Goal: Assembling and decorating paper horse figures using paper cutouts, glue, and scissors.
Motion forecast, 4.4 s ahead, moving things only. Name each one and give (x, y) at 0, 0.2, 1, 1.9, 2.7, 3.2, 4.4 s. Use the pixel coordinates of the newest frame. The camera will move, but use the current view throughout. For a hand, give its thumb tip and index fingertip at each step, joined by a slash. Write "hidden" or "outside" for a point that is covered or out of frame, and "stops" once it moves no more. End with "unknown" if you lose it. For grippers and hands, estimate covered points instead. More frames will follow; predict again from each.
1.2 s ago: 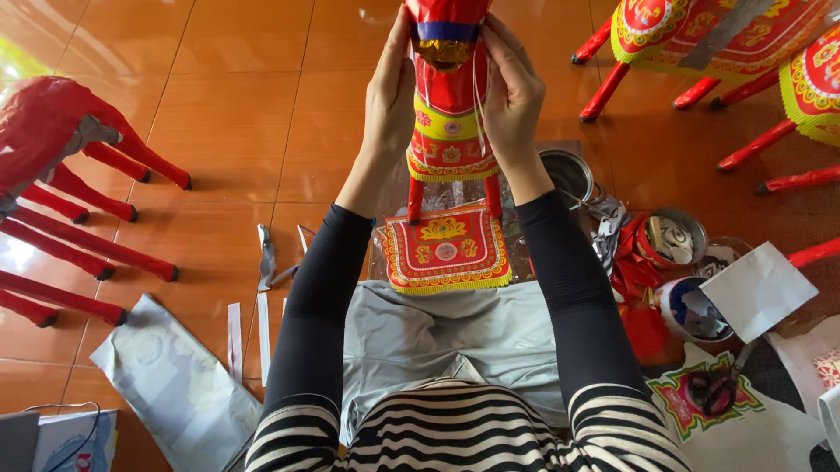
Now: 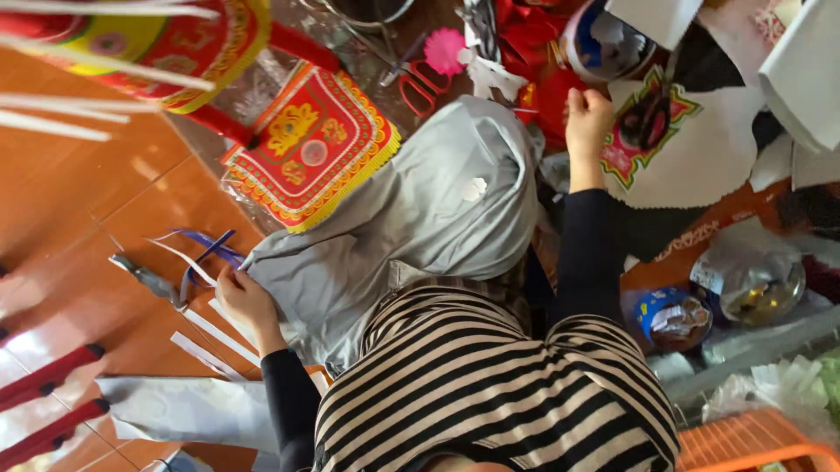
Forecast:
grey cloth: (400, 223) (396, 223) (398, 233) (404, 223) (394, 238) (390, 227) (383, 228)
small white paper cutout: (474, 189) (474, 189) (474, 189) (482, 172) (499, 167) (489, 162) (489, 162)
left hand: (235, 270)/(230, 266) (233, 266)/(228, 262) (314, 233)/(315, 229) (402, 268)/(402, 265) (419, 281)/(419, 275) (407, 279)/(409, 276) (389, 293)/(391, 293)
right hand: (568, 88)/(569, 97) (565, 91)/(569, 84) (446, 152)/(419, 148) (480, 173)/(480, 164) (498, 164)/(499, 162) (436, 257)/(435, 257) (419, 274)/(421, 272)

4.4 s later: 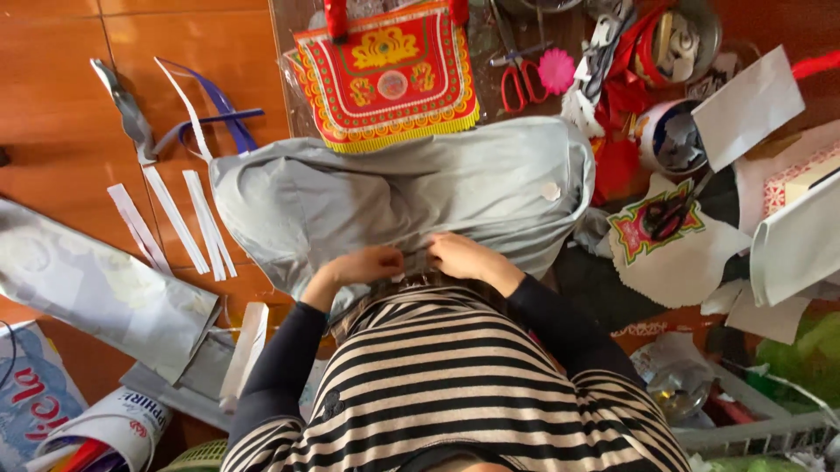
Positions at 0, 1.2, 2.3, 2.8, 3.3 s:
small white paper cutout: (550, 191) hidden (412, 88) (420, 95) (424, 78)
left hand: (400, 267)/(399, 268) (394, 222)/(397, 223) (396, 102)/(409, 82) (404, 107)/(415, 87) (398, 101)/(417, 73)
right hand: (434, 263)/(435, 261) outside (422, 129)/(401, 108) (434, 138)/(414, 134) (426, 129)/(405, 107)

